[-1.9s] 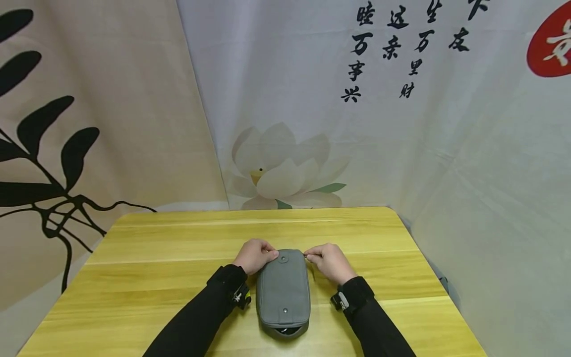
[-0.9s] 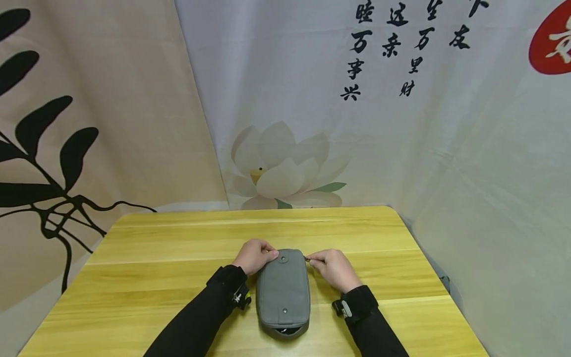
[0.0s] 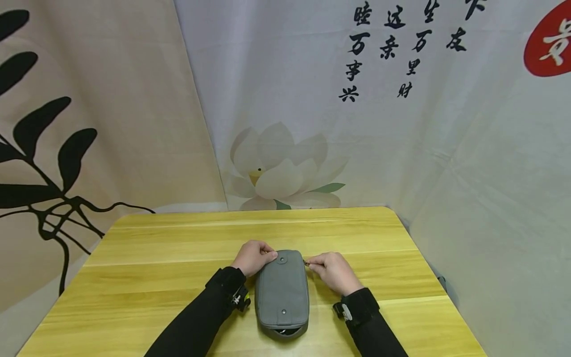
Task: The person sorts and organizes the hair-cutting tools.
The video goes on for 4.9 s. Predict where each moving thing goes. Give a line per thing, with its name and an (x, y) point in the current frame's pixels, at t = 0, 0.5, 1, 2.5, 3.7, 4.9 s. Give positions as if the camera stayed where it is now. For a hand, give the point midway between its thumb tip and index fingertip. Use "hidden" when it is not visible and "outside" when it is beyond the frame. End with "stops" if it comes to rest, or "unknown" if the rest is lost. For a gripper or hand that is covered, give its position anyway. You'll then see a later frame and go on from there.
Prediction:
right hand: (304, 265) (304, 269) (304, 271) (304, 282) (309, 295) (304, 306)

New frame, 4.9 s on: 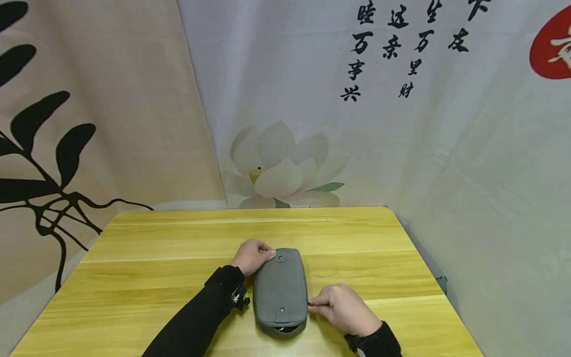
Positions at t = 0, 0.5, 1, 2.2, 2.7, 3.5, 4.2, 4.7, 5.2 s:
gray zippered pouch: (280, 291) (281, 291) (282, 287) (285, 278) stops
left hand: (270, 253) (270, 253) (264, 253) (278, 275) stops
right hand: (305, 307) (306, 312) (312, 302) (305, 260) (305, 261) (311, 265) (315, 272) (317, 279) (316, 282)

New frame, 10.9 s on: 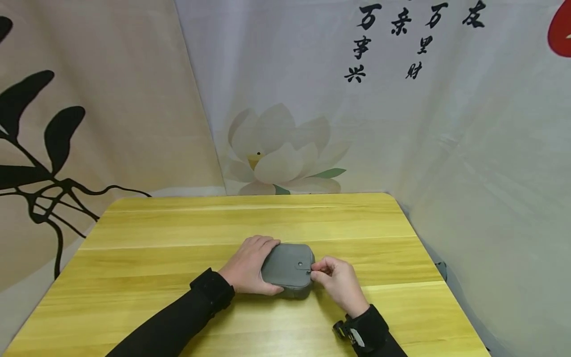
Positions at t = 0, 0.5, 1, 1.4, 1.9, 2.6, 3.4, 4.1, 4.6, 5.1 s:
right hand: (308, 274) (305, 282) (303, 279) (304, 279) (308, 279) (303, 285) (303, 280) (297, 284) (304, 281) (306, 282)

